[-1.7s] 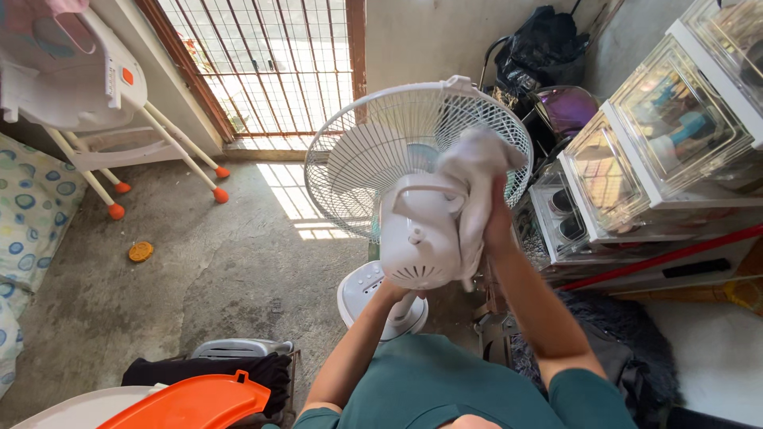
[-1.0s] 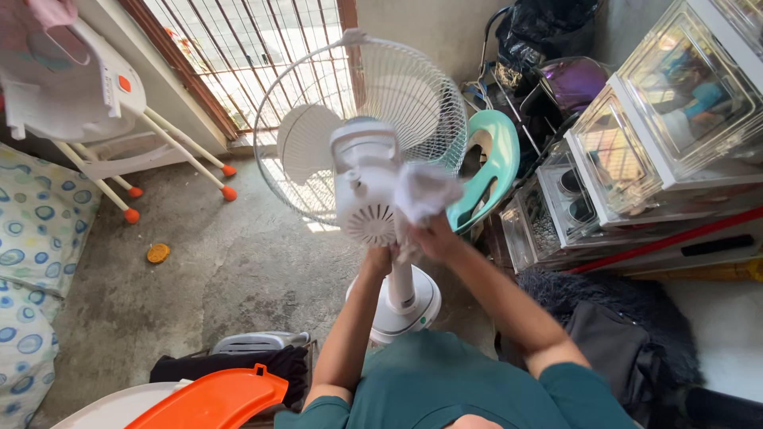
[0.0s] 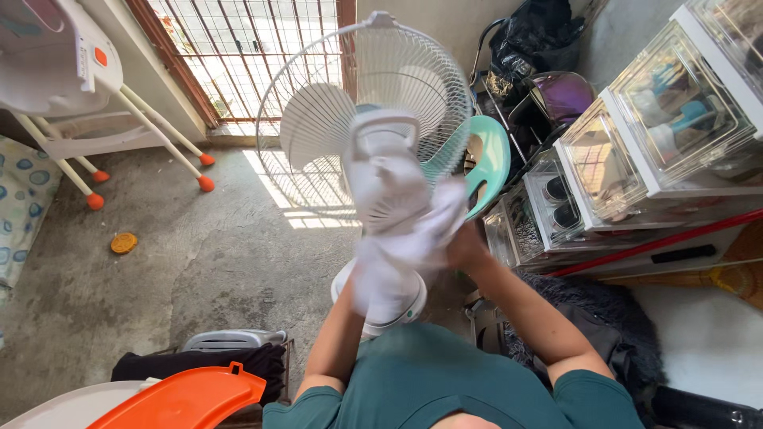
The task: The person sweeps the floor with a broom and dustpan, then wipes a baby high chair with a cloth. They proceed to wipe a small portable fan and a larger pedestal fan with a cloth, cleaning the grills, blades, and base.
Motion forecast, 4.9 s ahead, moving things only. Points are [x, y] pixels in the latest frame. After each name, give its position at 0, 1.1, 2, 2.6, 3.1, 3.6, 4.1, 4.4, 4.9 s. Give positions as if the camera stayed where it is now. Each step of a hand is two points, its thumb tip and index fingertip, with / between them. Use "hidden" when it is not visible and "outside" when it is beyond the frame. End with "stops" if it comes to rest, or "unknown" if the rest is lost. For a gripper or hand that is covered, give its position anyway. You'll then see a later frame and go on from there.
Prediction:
white pedestal fan: [384, 181] [385, 193] [401, 183] [400, 179] [401, 162] [363, 172] [365, 139] [366, 145] [407, 190]
white cleaning cloth: [405, 248] [512, 162] [378, 273] [384, 273] [381, 253] [404, 237] [395, 192] [440, 249] [462, 190]
left hand: [402, 245]/[407, 220] [400, 258]/[413, 229] [386, 239]/[373, 221] [367, 197]/[340, 180] [374, 184]/[337, 171] [390, 227]/[395, 211] [392, 207]/[396, 193] [415, 203]/[410, 195] [433, 245]/[423, 222]
right hand: [425, 238]/[419, 216] [490, 173]/[499, 120] [401, 261]/[393, 228] [399, 259]/[398, 228] [398, 245]/[397, 209] [404, 256]/[406, 233] [392, 227]/[389, 214] [443, 266]/[437, 260] [456, 197]/[459, 182]

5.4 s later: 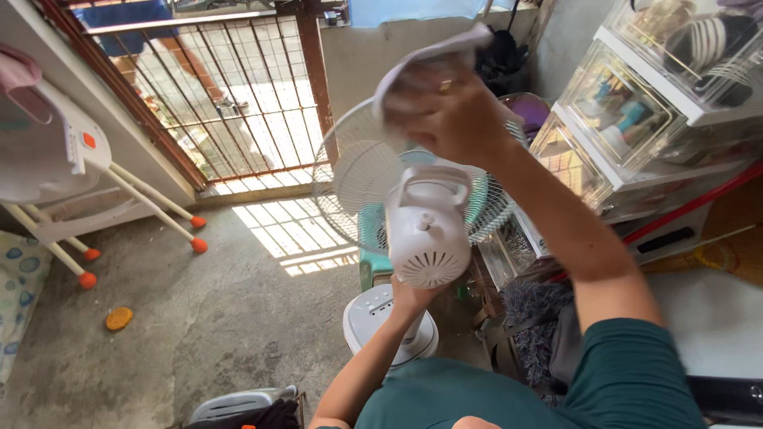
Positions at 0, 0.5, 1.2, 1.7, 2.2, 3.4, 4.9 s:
white pedestal fan: [423, 229] [426, 227] [212, 262] [44, 276] outside outside outside
white cleaning cloth: [423, 69] [366, 87] outside outside outside outside outside
left hand: [447, 280]/[431, 256] [447, 277]/[423, 249] [268, 276]/[234, 272] [130, 257]/[101, 267] [7, 273]/outside outside outside
right hand: [408, 146]/[402, 135] [360, 150]/[359, 134] [78, 278]/[38, 287] outside outside outside outside

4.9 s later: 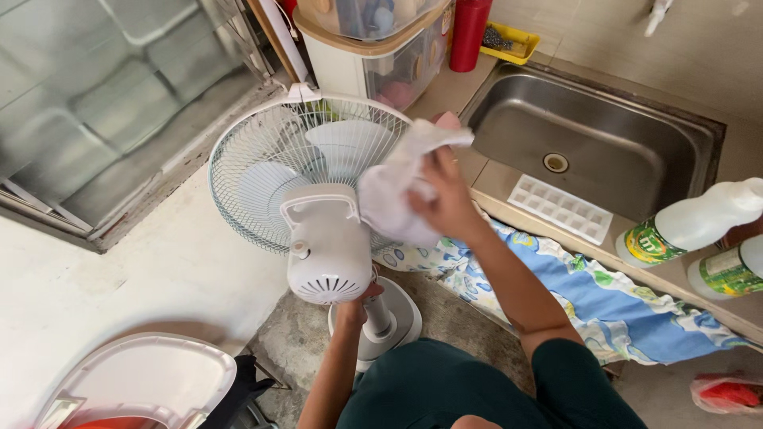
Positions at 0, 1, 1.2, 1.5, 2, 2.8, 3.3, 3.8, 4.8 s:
white pedestal fan: [328, 238] [335, 244] [336, 247] [328, 249] [347, 251] [407, 250] [342, 209] [324, 184] [377, 187]
white cleaning cloth: [399, 185] [470, 174] [474, 172] [472, 170] [480, 171] [391, 93] [475, 220] [409, 259] [429, 268]
left hand: [379, 292]/[372, 273] [375, 306]/[376, 281] [376, 310]/[376, 285] [371, 310]/[372, 294] [375, 309]/[377, 282] [399, 291]/[406, 268] [365, 268]/[370, 243] [365, 249]/[370, 221] [414, 235]/[403, 214]
right hand: [419, 185]/[426, 157] [450, 160]/[442, 153] [453, 160]/[448, 149] [455, 158]/[455, 145] [439, 169]/[463, 134] [424, 139]/[445, 103] [461, 170]/[475, 139] [415, 266]/[423, 229] [420, 214]/[403, 199]

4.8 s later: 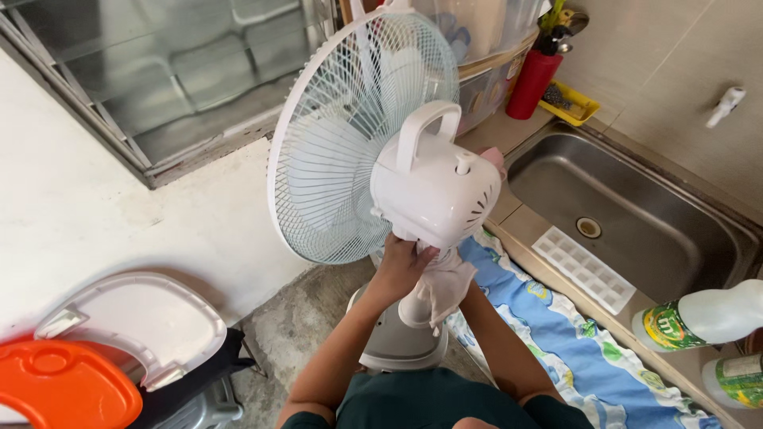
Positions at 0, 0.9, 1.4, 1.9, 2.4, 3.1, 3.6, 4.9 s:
white pedestal fan: [411, 197] [446, 185] [484, 209] [487, 209] [508, 217] [524, 334] outside outside
white cleaning cloth: [439, 290] [459, 272] [531, 158] [409, 269] [425, 264] [468, 363] outside outside
left hand: [436, 247]/[430, 225] [431, 301]/[439, 285] [434, 311]/[438, 287] [444, 307]/[447, 284] [453, 305]/[457, 283] [407, 355]/[434, 350] outside outside
right hand: [444, 235]/[431, 218] [457, 266]/[455, 227] [502, 188]/[538, 152] [412, 256]/[420, 216] [436, 255]/[438, 225] [469, 349]/[479, 343] outside outside

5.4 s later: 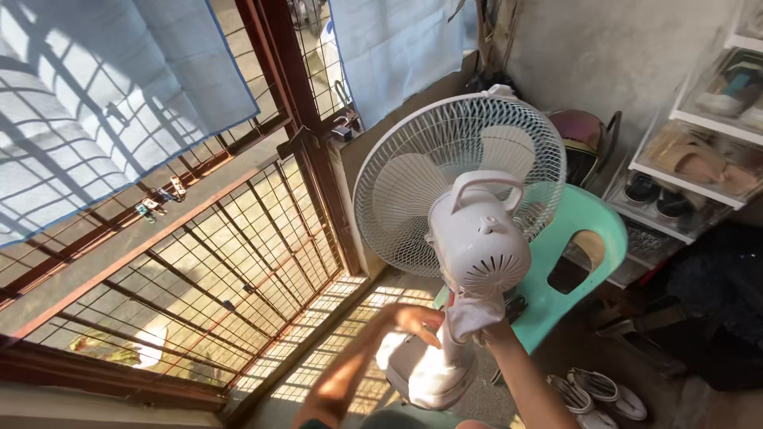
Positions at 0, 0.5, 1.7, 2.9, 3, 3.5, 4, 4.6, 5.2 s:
white pedestal fan: [471, 238] [474, 202] [476, 176] [436, 220] [428, 211] [466, 194] [562, 184] [535, 186] [551, 213]
white cleaning cloth: [473, 315] [479, 262] [487, 220] [570, 279] [586, 274] [583, 269] [565, 279] [580, 254] [598, 272]
left hand: [434, 346]/[445, 336] [325, 160]/[320, 140] [319, 167]/[304, 155] [508, 301]/[498, 282] [505, 297]/[497, 277] [556, 287]/[538, 265] [645, 292]/[617, 262] [622, 278]/[597, 247] [630, 302]/[606, 267]
right hand: [451, 299]/[455, 282] [463, 248]/[464, 237] [472, 207]/[473, 196] [569, 297]/[549, 267] [572, 295]/[556, 267] [588, 295]/[570, 289] [547, 309]/[537, 309] [598, 273]/[575, 256] [622, 271]/[595, 280]

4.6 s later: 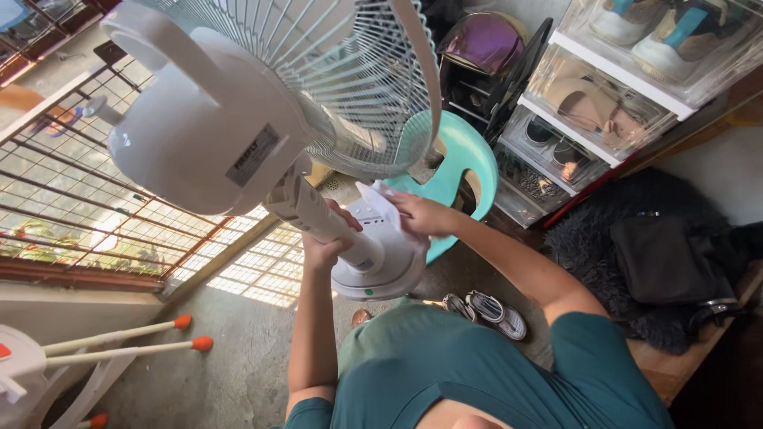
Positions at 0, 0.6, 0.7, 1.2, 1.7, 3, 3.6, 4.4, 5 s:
white pedestal fan: [250, 137] [262, 171] [244, 171] [243, 189] [276, 163] [272, 163] [277, 159] [286, 168] [313, 175]
white cleaning cloth: [381, 205] [382, 228] [402, 230] [394, 253] [332, 242] [334, 268] [366, 277] [339, 232] [262, 172]
left hand: [348, 245]/[337, 209] [331, 273]/[325, 234] [329, 274]/[323, 236] [327, 287]/[321, 255] [323, 283]/[323, 236] [310, 283]/[311, 233] [286, 266]/[313, 235] [342, 286]/[319, 242] [349, 280]/[324, 245]
right hand: [392, 227]/[378, 206] [408, 229]/[375, 235] [397, 232]/[365, 238] [406, 250]/[398, 253] [323, 257]/[312, 243] [349, 291]/[330, 282] [363, 293]/[349, 268] [331, 246]/[325, 233] [258, 177]/[235, 154]

